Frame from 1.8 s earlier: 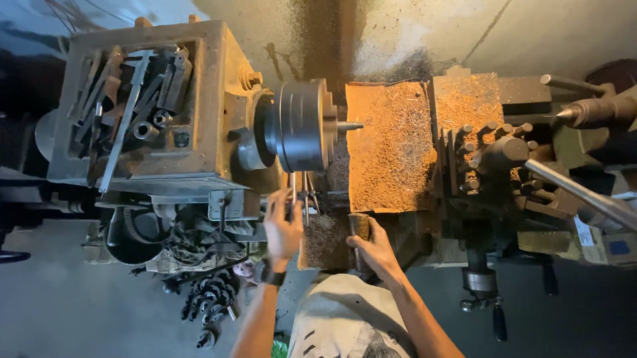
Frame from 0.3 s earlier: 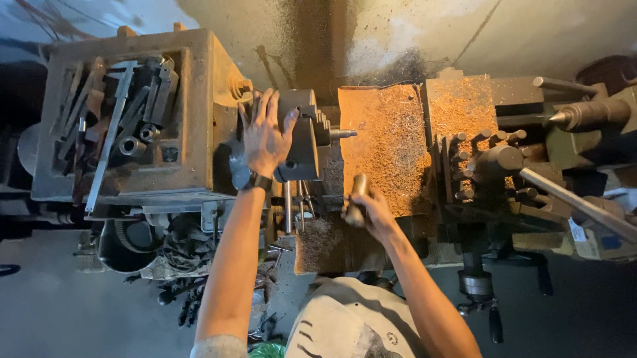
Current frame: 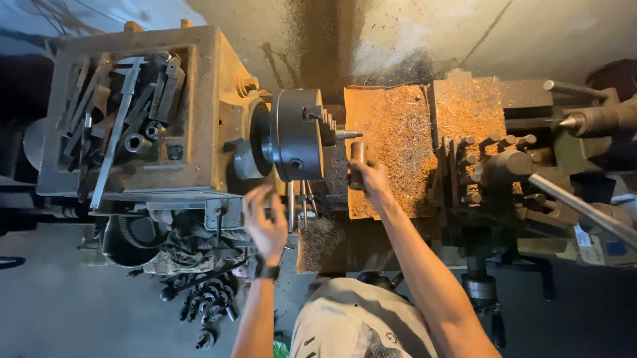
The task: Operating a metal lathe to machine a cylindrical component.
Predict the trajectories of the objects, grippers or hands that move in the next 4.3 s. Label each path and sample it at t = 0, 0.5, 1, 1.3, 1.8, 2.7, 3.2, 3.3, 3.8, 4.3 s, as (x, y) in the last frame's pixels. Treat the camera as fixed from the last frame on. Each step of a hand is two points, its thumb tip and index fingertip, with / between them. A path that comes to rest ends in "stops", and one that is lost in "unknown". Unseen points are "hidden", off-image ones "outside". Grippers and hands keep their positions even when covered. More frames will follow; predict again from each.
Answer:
short brownish metal cylinder: (356, 165) (365, 177) (362, 169) (366, 210) (365, 219) (366, 220) (365, 223) (364, 224) (367, 217) (373, 220)
black lathe switch lever: (219, 224) (223, 219) (223, 215) (226, 216) (227, 217) (229, 204) (230, 210) (230, 211) (214, 214) (214, 214)
left hand: (274, 196)/(269, 190) (228, 229)/(219, 233) (229, 221)/(222, 230) (244, 219)/(227, 225) (235, 224)/(215, 216) (235, 204)/(233, 216) (236, 205)/(219, 212) (244, 212)/(220, 210) (301, 203)/(296, 190) (335, 195)/(329, 178)
right hand: (352, 162)/(351, 164) (360, 171)/(359, 172) (361, 164)/(356, 168) (364, 207)/(359, 208) (364, 216)/(360, 215) (363, 217)/(359, 217) (362, 219)/(359, 219) (361, 220)/(358, 219) (363, 218)/(362, 214) (370, 222)/(367, 217)

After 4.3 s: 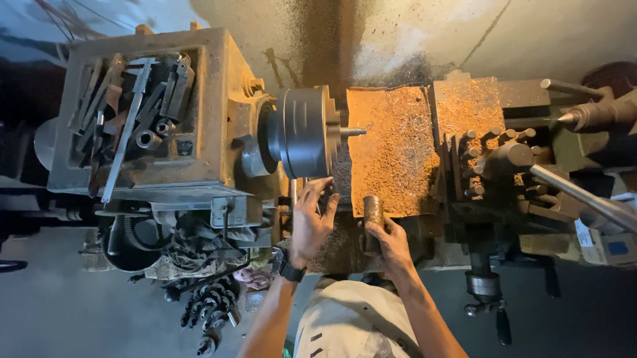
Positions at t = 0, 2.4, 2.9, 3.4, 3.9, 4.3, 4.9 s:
long-handled chuck key: hidden (239, 211) (268, 39) (300, 34) (320, 132) (392, 131) (407, 143)
steel extension pipe: (294, 195) (294, 195) (294, 195) (294, 195) (289, 217) (341, 225) (565, 296)
left hand: (336, 196)/(331, 179) (246, 219)/(239, 221) (276, 43)/(261, 51) (294, 37)/(282, 39) (299, 133)/(293, 115) (376, 132)/(369, 112) (393, 140)/(387, 126)
right hand: (369, 224)/(366, 220) (367, 265)/(367, 256) unknown

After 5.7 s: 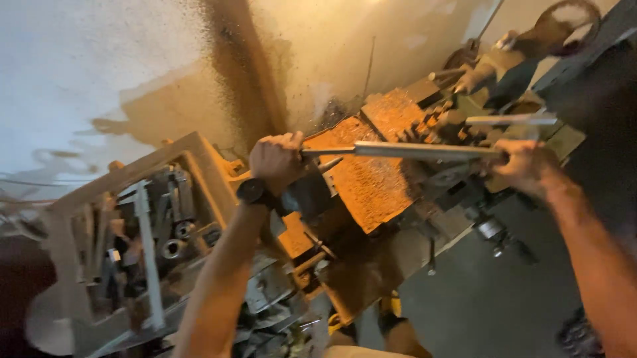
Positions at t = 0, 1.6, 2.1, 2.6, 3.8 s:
long-handled chuck key: (314, 152) (259, 240) (208, 124) (235, 133) (200, 84)
steel extension pipe: (430, 151) hidden hidden hidden (327, 5)
left hand: (307, 154)/(296, 145) (275, 239)/(271, 243) (221, 139)/(210, 149) (240, 142)/(214, 151) (201, 93)/(171, 91)

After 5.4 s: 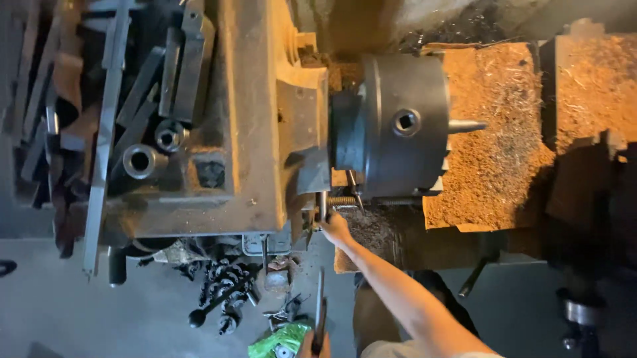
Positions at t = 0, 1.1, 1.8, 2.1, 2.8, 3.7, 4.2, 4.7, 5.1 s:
long-handled chuck key: (320, 316) (345, 225) hidden hidden hidden hidden hidden hidden hidden
steel extension pipe: (322, 208) (312, 227) stops
T-handle socket wrench: hidden hidden (335, 213) (360, 302) outside outside outside outside outside
left hand: (330, 341)/(323, 339) (354, 235)/(345, 227) (338, 209)/(332, 207) (345, 283)/(339, 284) outside (427, 332)/(427, 318) (468, 352)/(467, 333) outside outside
right hand: (321, 222)/(325, 215) outside outside/(533, 348) outside outside outside outside outside outside

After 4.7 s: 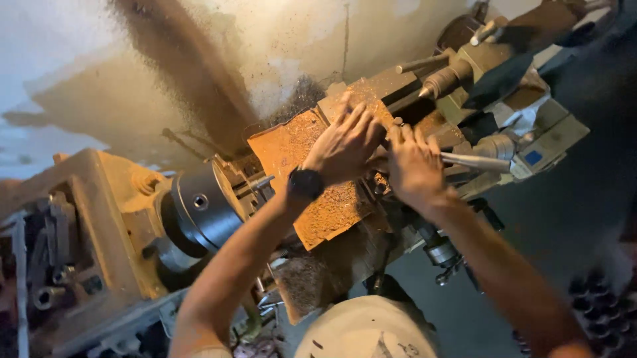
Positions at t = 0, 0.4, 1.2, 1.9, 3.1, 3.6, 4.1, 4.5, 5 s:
T-handle socket wrench: (390, 132) (299, 166) (299, 166) (299, 166) (299, 166) (299, 166) (299, 166) (299, 166) hidden
dark square-shank cutting tool: hidden hidden (368, 160) (306, 216) (302, 215) (15, 256) (59, 218) (61, 232) (61, 232)
thin flat metal shim: hidden hidden hidden (341, 148) (345, 212) (295, 215) (221, 219) (129, 225) (134, 222)
dark boring tool with shiny tip: hidden hidden hidden hidden hidden hidden (25, 310) (50, 282) (79, 272)
left hand: (390, 155)/(380, 113) (414, 178)/(394, 150) (367, 169)/(373, 160) (316, 220)/(310, 217) (307, 221)/(304, 216) (46, 253)/(42, 250) (99, 221)/(88, 221) (43, 292)/(32, 299) (63, 307)/(50, 308)
right hand: (383, 157)/(398, 130) (386, 84)/(376, 67) (437, 258)/(438, 263) (327, 163)/(345, 130) (347, 209)/(349, 216) unknown

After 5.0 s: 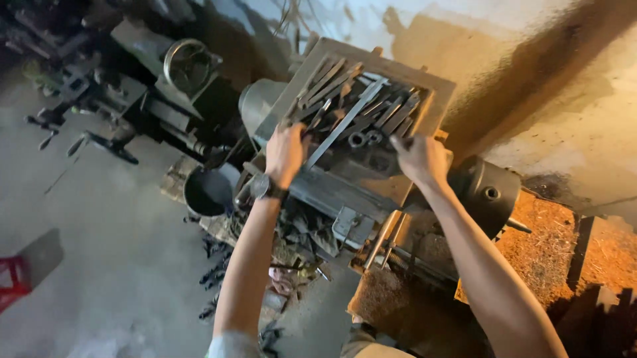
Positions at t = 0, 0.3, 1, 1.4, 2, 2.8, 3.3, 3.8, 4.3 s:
thin flat metal shim: (400, 142) (475, 220) (434, 342) outside outside outside outside outside outside
dark boring tool with shiny tip: (315, 120) (314, 100) (350, 310) outside outside outside outside outside outside
left hand: (309, 137)/(303, 129) (304, 117)/(300, 119) (361, 335)/(370, 329) outside outside outside outside outside outside
right hand: (393, 140)/(409, 148) (469, 219)/(470, 223) (427, 338)/(427, 341) outside outside outside outside outside outside

